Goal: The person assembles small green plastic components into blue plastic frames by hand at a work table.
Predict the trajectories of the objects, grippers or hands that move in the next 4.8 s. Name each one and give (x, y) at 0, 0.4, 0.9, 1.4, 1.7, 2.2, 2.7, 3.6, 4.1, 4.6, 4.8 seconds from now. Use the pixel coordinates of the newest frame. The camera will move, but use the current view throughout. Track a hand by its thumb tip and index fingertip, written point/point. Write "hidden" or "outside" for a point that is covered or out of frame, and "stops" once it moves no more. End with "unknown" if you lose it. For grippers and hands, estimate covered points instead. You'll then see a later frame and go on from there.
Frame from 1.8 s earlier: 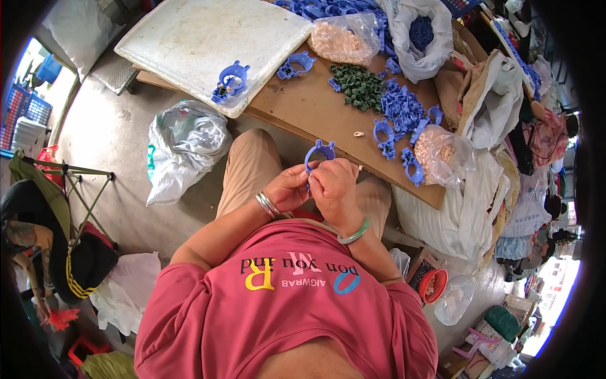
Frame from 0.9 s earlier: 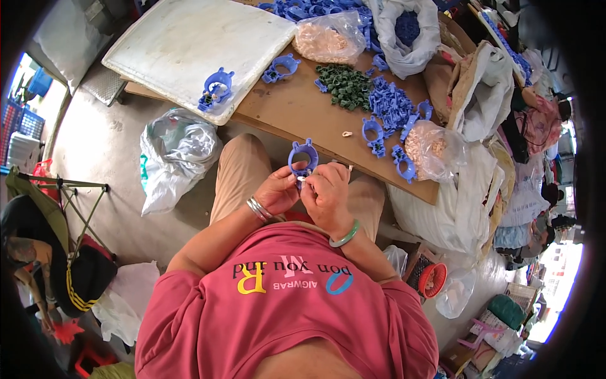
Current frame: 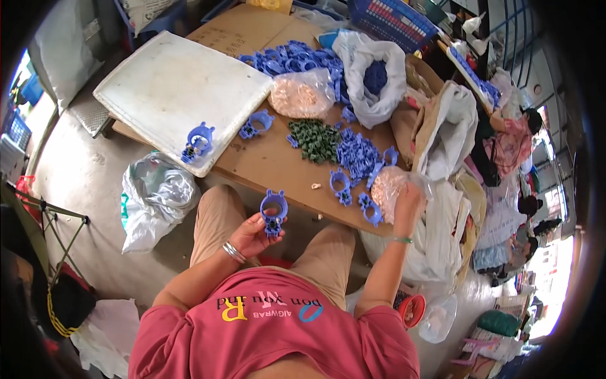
blue ring-shaped plastic frame: (274, 211) (270, 208) (262, 205) (266, 203) (270, 205) (279, 216) stops
small peach plastic piece: hidden hidden hidden (318, 110) (294, 201) (279, 228) hidden hidden (274, 225) hidden hidden
left hand: (261, 220)/(275, 210) (258, 217)/(270, 207) (250, 214)/(263, 204) (253, 211)/(267, 201) (257, 213)/(273, 203) (267, 227)/(282, 214) stops
right hand: (407, 187)/(406, 185) (315, 99)/(311, 89) (306, 103)/(308, 105) (317, 115)/(318, 108) (296, 204)/(295, 198) (284, 234)/(281, 228) (281, 230)/(280, 226) (280, 237)/(280, 234) (279, 232)/(280, 222) (278, 232)/(279, 229) (276, 233)/(277, 229)

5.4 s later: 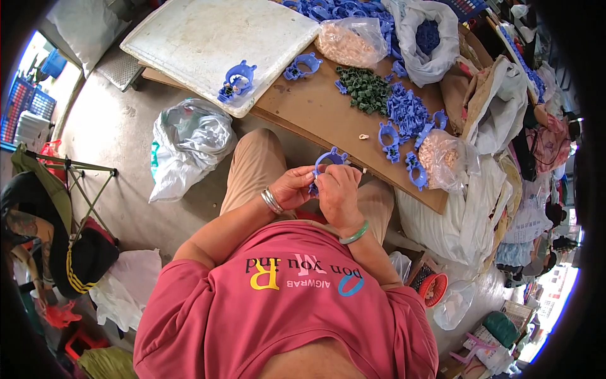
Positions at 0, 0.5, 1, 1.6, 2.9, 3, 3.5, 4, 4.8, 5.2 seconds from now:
blue ring-shaped plastic frame: (327, 165) (324, 165) (324, 163) (322, 162) (324, 163) (324, 164) (324, 162) (323, 162) (318, 159) (315, 161)
left hand: (309, 174)/(326, 168) (309, 170)/(325, 166) (309, 174)/(322, 164) (305, 162)/(321, 158) (308, 168)/(323, 163) (308, 168)/(323, 163) (307, 168)/(323, 162) (306, 168)/(322, 161) (303, 168)/(320, 160) (302, 169)/(317, 155)
right hand: (320, 180)/(321, 180) (332, 176)/(336, 170) (318, 182)/(321, 182) (326, 180)/(323, 174) (321, 178)/(322, 177) (321, 179)/(322, 177) (320, 179)/(323, 177) (319, 179)/(322, 176) stops

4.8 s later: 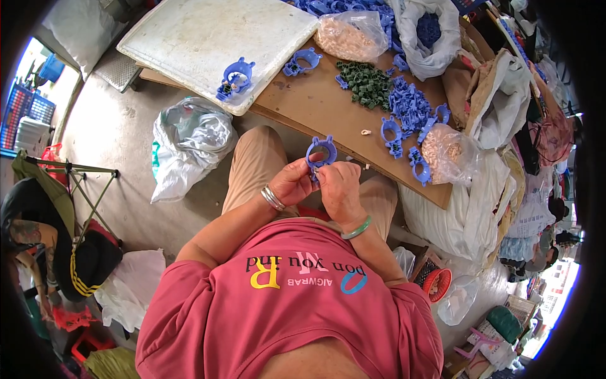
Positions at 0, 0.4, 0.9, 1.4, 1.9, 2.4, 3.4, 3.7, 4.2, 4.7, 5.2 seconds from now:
left hand: (305, 166)/(321, 156) (304, 166)/(319, 152) (302, 168)/(318, 151) (303, 170)/(319, 154) (303, 161)/(319, 154) (306, 162)/(321, 161) (305, 162)/(322, 159) (306, 163)/(324, 164) (317, 176)/(321, 161) (318, 176)/(322, 164) (315, 172)/(317, 160)
right hand: (321, 175)/(323, 172) (316, 175)/(320, 172) (316, 174)/(320, 175) (316, 173)/(319, 176) (330, 172)/(335, 168) (322, 172)/(323, 171) (334, 166)/(344, 146) (325, 172)/(331, 150) (327, 174)/(333, 153) (326, 175)/(334, 156) (334, 166)/(334, 154)

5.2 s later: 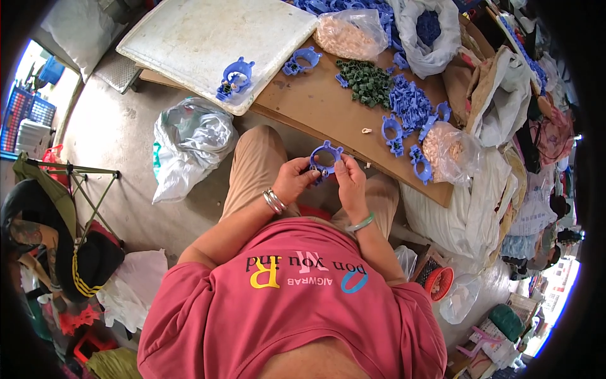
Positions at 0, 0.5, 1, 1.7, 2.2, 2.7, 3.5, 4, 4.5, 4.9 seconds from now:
blue ring-shaped plastic frame: (325, 160) (338, 158) (335, 162) (336, 160) (326, 157) (321, 161) (323, 161) (331, 169) (337, 176) (335, 180)
left hand: (316, 172)/(318, 159) (325, 187)/(327, 164) (320, 182)/(328, 172) (314, 183)/(324, 169) (309, 168)/(314, 160) (304, 167)/(314, 162) (304, 164)/(314, 160) (310, 169)/(322, 170) (315, 173)/(326, 174) (313, 174)/(323, 179)
right hand: (335, 165)/(335, 153) (350, 158)/(347, 151) (341, 162)/(339, 161) (344, 164)/(343, 156) (339, 161)/(343, 148) (332, 162)/(333, 149) (348, 157)/(343, 148) (329, 173)/(327, 169) (332, 177)/(329, 171) (328, 182)/(328, 177)

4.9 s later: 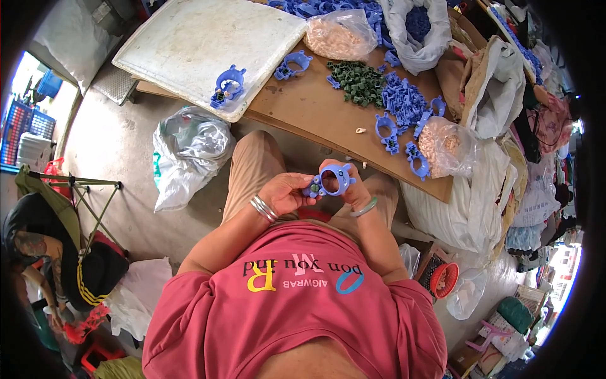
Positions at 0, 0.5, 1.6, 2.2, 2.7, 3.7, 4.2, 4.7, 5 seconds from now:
blue ring-shaped plastic frame: (330, 181) (331, 174) (317, 174) (310, 166) (313, 159) (313, 158) (310, 153) stops
small blue plastic piece: hidden hidden hidden hidden hidden (338, 170) (328, 174) (317, 170) (311, 169)
left hand: (308, 176)/(319, 180) (307, 170)/(317, 174) (300, 176)/(306, 174) (295, 170)/(302, 169) (297, 163)/(306, 162) (295, 164)/(303, 160) (294, 162)/(302, 157) stops
right hand: (323, 183)/(323, 179) (322, 180)/(323, 172) (326, 159)/(319, 150) (395, 99)/(392, 98) (388, 98)/(388, 99) (346, 163)/(349, 170) (334, 165)/(333, 160) (319, 174)/(321, 167) (312, 183)/(316, 174)

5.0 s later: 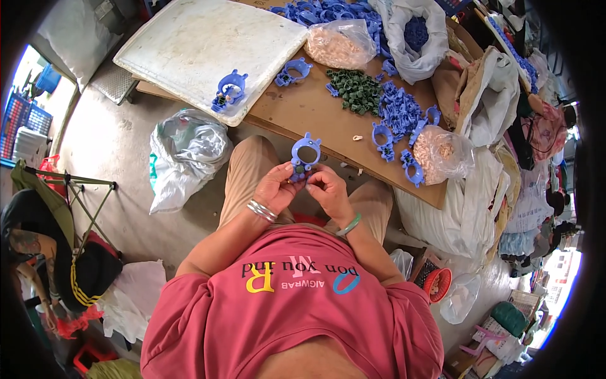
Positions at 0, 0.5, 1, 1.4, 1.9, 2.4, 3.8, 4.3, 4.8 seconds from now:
blue ring-shaped plastic frame: (305, 156) (307, 156) (316, 163) (317, 162) (317, 161) (320, 161) (308, 164) (303, 163) (302, 158)
small blue plastic piece: (309, 174) (323, 181) (317, 177) (317, 176) (316, 174) (317, 172) hidden hidden hidden
left hand: (289, 167)/(296, 161) (292, 167)/(298, 162) (300, 172)/(304, 167) (302, 173)/(305, 167) (301, 173)/(303, 167) (303, 175)/(305, 167) (291, 171)/(297, 168) (287, 170)/(293, 167) (286, 166)/(291, 163)
right hand: (310, 188)/(313, 179) (324, 182)/(324, 172) (322, 180)/(325, 175) (323, 178)/(324, 170) (322, 174)/(323, 164) (320, 178)/(327, 165) (393, 112)/(394, 108) (393, 104)/(394, 105) (358, 111)/(357, 115)

